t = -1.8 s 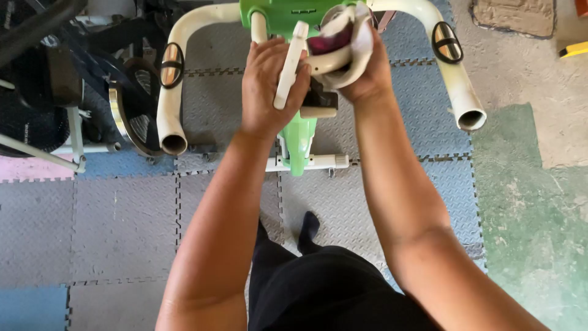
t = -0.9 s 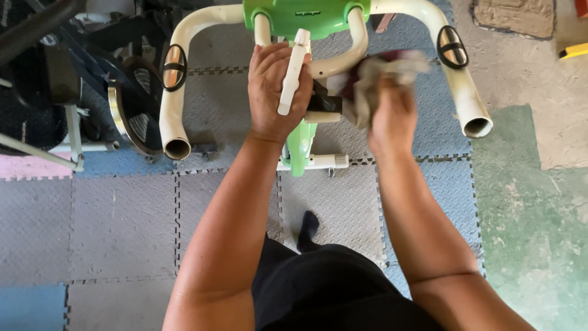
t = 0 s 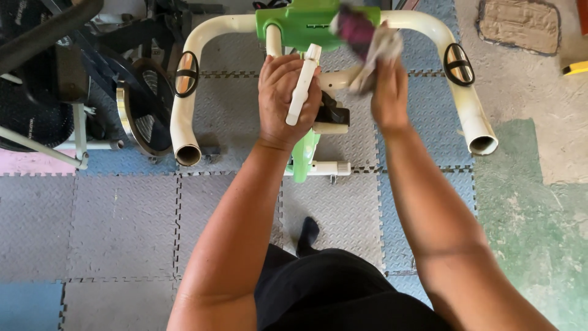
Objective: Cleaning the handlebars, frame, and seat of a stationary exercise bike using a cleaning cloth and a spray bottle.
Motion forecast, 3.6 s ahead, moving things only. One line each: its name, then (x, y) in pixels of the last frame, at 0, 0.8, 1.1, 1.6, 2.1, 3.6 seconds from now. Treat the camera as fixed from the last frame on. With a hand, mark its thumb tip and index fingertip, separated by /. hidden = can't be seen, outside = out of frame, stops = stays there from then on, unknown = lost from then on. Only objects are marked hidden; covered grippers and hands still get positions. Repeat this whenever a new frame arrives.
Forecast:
pale yellow spray bottle with white trigger: (300, 94) (260, 121) (286, 131) (328, 98) (309, 101) (308, 104)
white and maroon cleaning cloth: (367, 44) (355, 116) (346, 96) (365, 79) (345, 53) (349, 39)
left hand: (313, 82)/(317, 71) (265, 105)/(254, 83) (292, 121)/(290, 98) (338, 99)/(333, 70) (325, 94)/(313, 67) (321, 91)/(310, 71)
right hand: (390, 54)/(373, 49) (372, 102)/(360, 109) (353, 101)/(345, 96) (369, 95)/(377, 83) (372, 92)/(388, 75) (364, 68)/(374, 55)

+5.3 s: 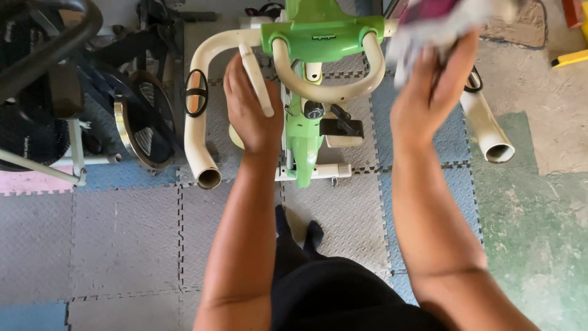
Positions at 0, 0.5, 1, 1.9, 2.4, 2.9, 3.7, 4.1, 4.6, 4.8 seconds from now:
pale yellow spray bottle with white trigger: (258, 92) (249, 60) (240, 30) (250, 43) (254, 54) (252, 58) (251, 62) (260, 59) (255, 62) (247, 69)
white and maroon cleaning cloth: (436, 23) (322, 50) (359, 43) (314, 64) (327, 53) (353, 41) (359, 40) (320, 70) (332, 70) (337, 70)
right hand: (428, 53)/(465, 25) (285, 25)/(292, 21) (331, 32)/(327, 22) (290, 55)/(286, 36) (303, 38)/(314, 25) (302, 30)/(304, 22) (317, 40)/(326, 37) (313, 61)/(309, 47) unknown

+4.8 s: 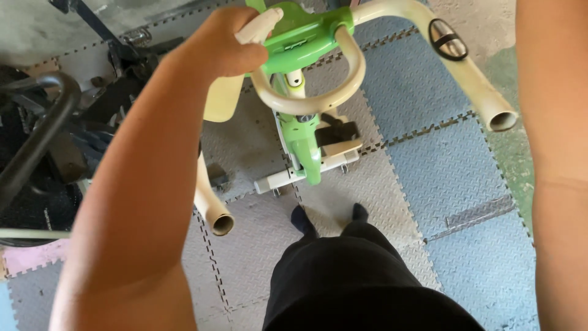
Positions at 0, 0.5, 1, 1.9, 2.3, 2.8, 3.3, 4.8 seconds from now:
pale yellow spray bottle with white trigger: (236, 72) (264, 67) (279, 92) (233, 27) (225, 5) (204, 0) (214, 69) (285, 80)
white and maroon cleaning cloth: (324, 56) (334, 54) (324, 29) (361, 82) (322, 51) (325, 21) hidden (274, 19)
left hand: (261, 50)/(268, 32) (302, 24)/outside (300, 26)/outside (271, 45)/(282, 20) (286, 40)/(300, 27) (280, 18)/outside outside/(258, 7) (293, 76)/(280, 45)

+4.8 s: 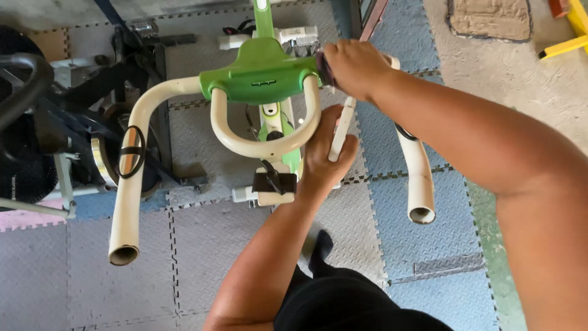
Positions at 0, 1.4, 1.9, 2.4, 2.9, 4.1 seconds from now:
pale yellow spray bottle with white trigger: (340, 138) (343, 137) (340, 138) (342, 137) (331, 148) (319, 152)
white and maroon cleaning cloth: (326, 68) (357, 81) (381, 125) (341, 66) (333, 65) (315, 69)
left hand: (348, 136)/(343, 108) (350, 131)/(348, 106) (351, 132)/(348, 105) (344, 134)/(347, 108) (336, 143)/(337, 117) (331, 148)/(328, 126)
right hand: (336, 74)/(337, 59) (334, 77)/(344, 81) (369, 94)/(351, 97) (357, 72)/(343, 58) (349, 64)/(337, 51) (324, 75)/(324, 63)

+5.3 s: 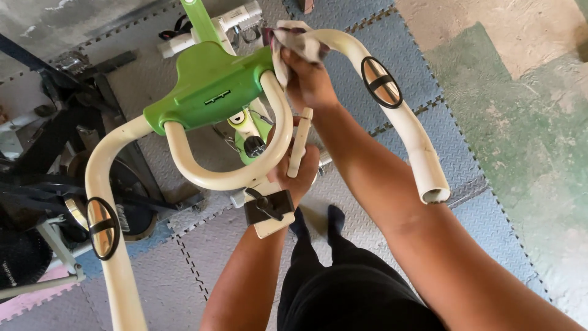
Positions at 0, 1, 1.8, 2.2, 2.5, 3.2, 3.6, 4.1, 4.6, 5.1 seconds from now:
pale yellow spray bottle with white trigger: (299, 152) (314, 145) (307, 160) (315, 159) (319, 161) (308, 152) (312, 134) (334, 141) (348, 139) (349, 145)
white and maroon cleaning cloth: (294, 46) (368, 41) (396, 88) (334, 86) (363, 96) (428, 110) (364, 124) (348, 85) (332, 61) (333, 52)
left hand: (305, 147)/(301, 120) (300, 146)/(300, 126) (316, 159)/(314, 132) (327, 155)/(322, 129) (329, 158)/(327, 132) (321, 143)/(312, 108) (324, 120)/(299, 95) (331, 123)/(311, 100) (346, 124)/(327, 97) (346, 125)/(324, 105)
right hand: (295, 58)/(290, 42) (378, 43)/(377, 31) (376, 83)/(364, 66) (327, 100)/(342, 83) (348, 75)/(329, 81) (434, 123)/(405, 120) (361, 145)/(347, 104) (345, 97)/(341, 67) (318, 79)/(319, 41) (326, 60)/(324, 23)

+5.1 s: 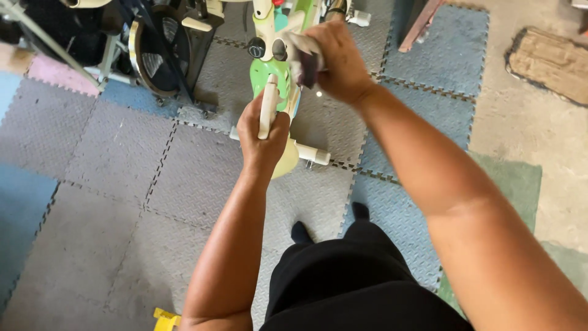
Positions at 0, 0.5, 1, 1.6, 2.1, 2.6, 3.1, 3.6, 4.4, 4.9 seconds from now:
pale yellow spray bottle with white trigger: (273, 131) (293, 132) (309, 127) (308, 128) (304, 138) (282, 166) (253, 171) (244, 163) (265, 105) (262, 88)
white and maroon cleaning cloth: (305, 59) (267, 53) (354, 7) (287, 37) (293, 41) (344, 59) (331, 130) (304, 171) (293, 74) (280, 64)
left hand: (279, 115)/(271, 89) (294, 111)/(283, 89) (312, 110)/(302, 85) (311, 112)/(296, 84) (310, 123)/(294, 97) (286, 151)/(278, 127) (266, 161)/(247, 134) (259, 151)/(249, 129) (275, 92)/(272, 87) (269, 75)/(264, 69)
right hand: (301, 62)/(304, 32) (273, 66)/(272, 17) (330, 38)/(331, 22) outside/(283, 1) (317, 7)/(291, 6) (369, 18)/(350, 15) (348, 96)/(318, 82) (320, 151)/(312, 150) (306, 68)/(294, 60) (295, 58)/(286, 58)

